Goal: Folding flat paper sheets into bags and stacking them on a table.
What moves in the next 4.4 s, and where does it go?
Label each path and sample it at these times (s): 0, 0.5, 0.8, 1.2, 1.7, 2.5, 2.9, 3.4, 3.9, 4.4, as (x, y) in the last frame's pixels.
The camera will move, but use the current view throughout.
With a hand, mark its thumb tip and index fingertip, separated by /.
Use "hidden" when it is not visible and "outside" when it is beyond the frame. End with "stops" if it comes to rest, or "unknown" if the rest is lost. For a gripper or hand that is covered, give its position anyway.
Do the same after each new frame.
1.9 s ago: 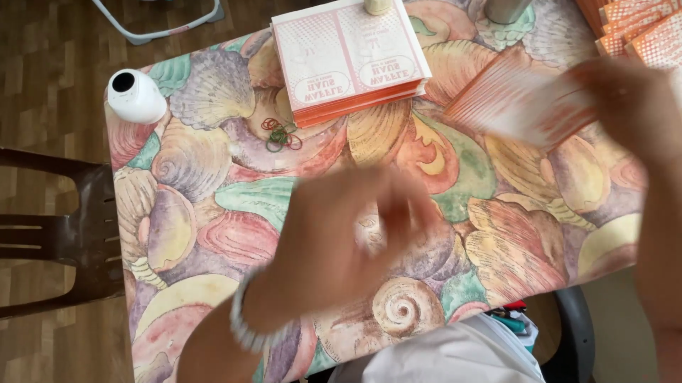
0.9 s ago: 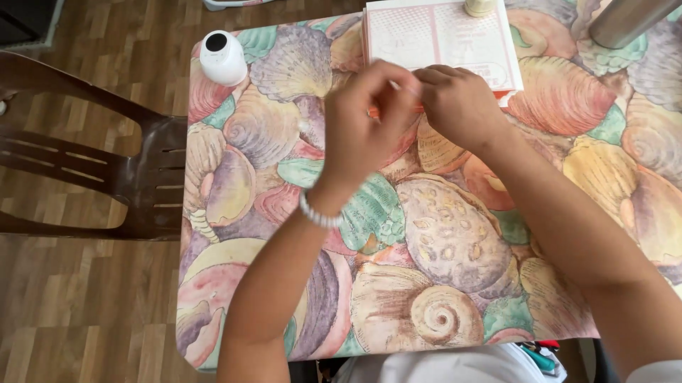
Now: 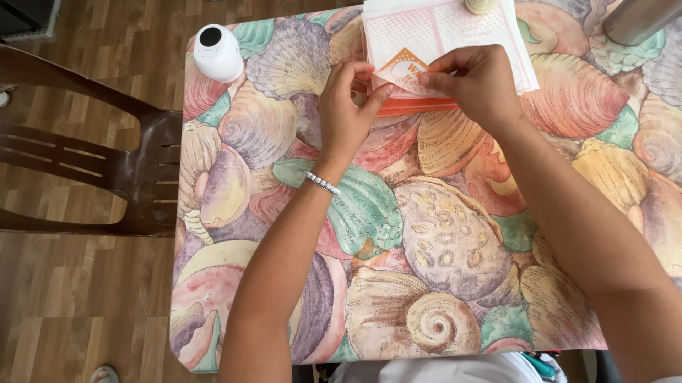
Waffle Haus printed paper sheets: (445, 43) (447, 42) (446, 43) (446, 41) (446, 42) (448, 43) (448, 44) (442, 44) (414, 81) (419, 79)
left hand: (392, 87)/(376, 72) (383, 81)/(386, 73) (385, 83)/(375, 60) (398, 88)/(369, 62) (395, 91)/(372, 64) (391, 86)/(392, 83) (387, 85)/(394, 76) (392, 91)/(391, 82) (341, 61)/(365, 71) (357, 68)/(362, 78)
right hand: (422, 74)/(431, 74) (408, 95)/(408, 82) (410, 87)/(419, 85) (414, 79)/(416, 82) (420, 73)/(421, 79) (408, 92)/(411, 83) (409, 85)/(410, 83) (430, 59)/(439, 17) (412, 84)/(419, 58) unknown

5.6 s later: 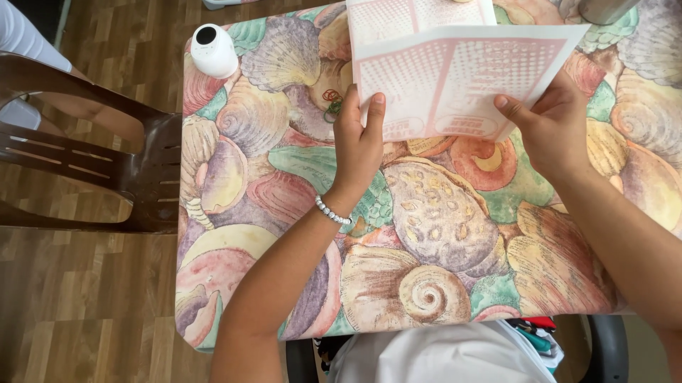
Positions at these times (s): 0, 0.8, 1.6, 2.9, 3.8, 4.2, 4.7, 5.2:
Waffle Haus printed paper sheets: (448, 85) (449, 86) (444, 84) (441, 98) (448, 214) (441, 203) stops
left hand: (379, 96)/(380, 88) (373, 101)/(373, 95) (368, 106)/(375, 102) (367, 109)/(371, 111) (352, 159)/(356, 146) (370, 156)/(377, 149) (372, 156)/(375, 156) (380, 156)/(373, 163)
right hand: (498, 98)/(513, 72) (499, 98)/(512, 81) (496, 102)/(509, 87) (436, 88)/(474, 20) (416, 143)/(417, 148) (409, 150)/(410, 149) (423, 152)/(425, 151) (422, 164)/(415, 158)

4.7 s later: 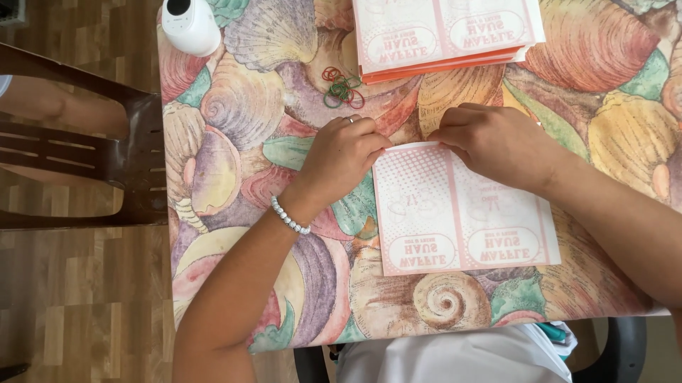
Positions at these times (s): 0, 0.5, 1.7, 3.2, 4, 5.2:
left hand: (382, 150)/(386, 150) (393, 152)/(384, 159) (385, 149)/(380, 166) (399, 177)/(405, 162) (403, 174)/(428, 148) (430, 173)/(456, 146)
right hand: (442, 145)/(444, 144) (441, 159)/(432, 152) (447, 156)/(419, 152) (460, 155)/(460, 156) (489, 156)/(480, 156) (532, 150)/(515, 145)

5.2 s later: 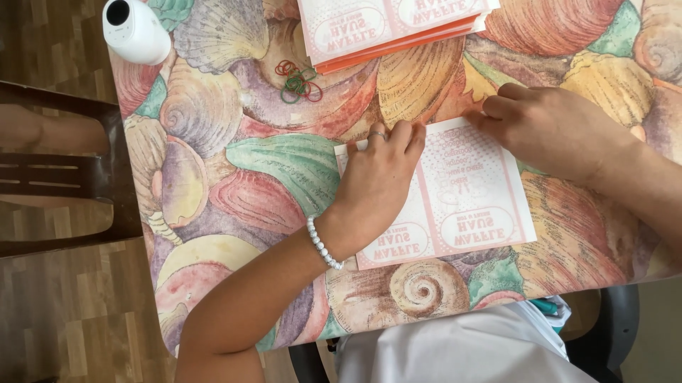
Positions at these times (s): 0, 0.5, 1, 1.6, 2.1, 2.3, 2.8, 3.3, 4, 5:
Waffle Haus printed paper sheets: (433, 189) (430, 189) (429, 195) (430, 188) (460, 159) (509, 75) (432, 134) (439, 203) (408, 202) (410, 208)
left hand: (394, 157)/(417, 127) (396, 156)/(423, 125) (353, 161)/(371, 135) (423, 166)/(408, 130) (437, 142)/(433, 128) (403, 130)/(398, 105) (382, 137)/(382, 115) (344, 196)/(337, 166) (342, 178)/(328, 150) (342, 180)/(328, 150)
right hand: (499, 122)/(481, 119) (502, 115)/(484, 116) (451, 136)/(442, 139) (498, 120)/(499, 133) (589, 65)/(568, 52) (628, 10)/(614, 7) (361, 145)/(377, 44) (339, 102)/(346, 98) (338, 138)/(333, 131) (370, 147)/(377, 150)

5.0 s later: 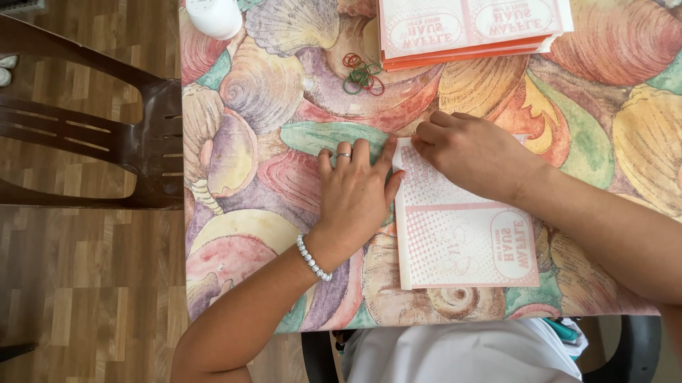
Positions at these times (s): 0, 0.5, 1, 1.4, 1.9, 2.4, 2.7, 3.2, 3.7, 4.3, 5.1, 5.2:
Waffle Haus printed paper sheets: (465, 211) (465, 208) (464, 209) (465, 208) (468, 210) (469, 209) (469, 208) (471, 208) (470, 208) (469, 206) (489, 126) (510, 102)
left hand: (403, 174)/(391, 144) (402, 174)/(392, 143) (402, 174)/(392, 142) (394, 172)/(419, 126) (407, 177)/(419, 137) (415, 159)/(436, 137) (426, 164)/(441, 139) (427, 154)/(462, 132) (426, 154)/(465, 131) (430, 156)/(461, 132) (429, 110)/(416, 88) (436, 123)/(426, 95)
right hand: (431, 147)/(437, 152) (431, 148)/(440, 153) (427, 149)/(432, 152) (433, 148)/(435, 149) (471, 148)/(458, 145) (481, 145)/(469, 141) (516, 144)/(494, 140) (516, 143)/(495, 142) (518, 144)/(494, 140) (499, 148)/(484, 145) (531, 124)/(521, 97) (549, 106)/(547, 81)

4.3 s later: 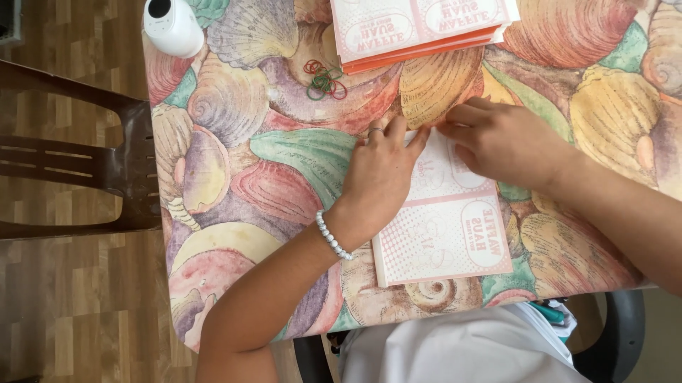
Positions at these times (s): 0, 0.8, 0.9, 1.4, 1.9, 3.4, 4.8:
Waffle Haus printed paper sheets: (439, 200) (445, 120) (461, 96) (464, 102) (473, 119) (469, 135) (421, 138)
left hand: (396, 154)/(423, 128) (382, 111)/(370, 90) (390, 123)/(381, 96) (384, 119)/(388, 111) (379, 104)/(383, 105) (399, 145)/(396, 122) (357, 128)/(356, 114)
right hand: (462, 140)/(447, 139) (486, 115)/(474, 90) (500, 96)/(496, 72) (505, 98)/(503, 75) (531, 89)/(521, 84) (457, 132)/(486, 104) (466, 120)/(474, 100)

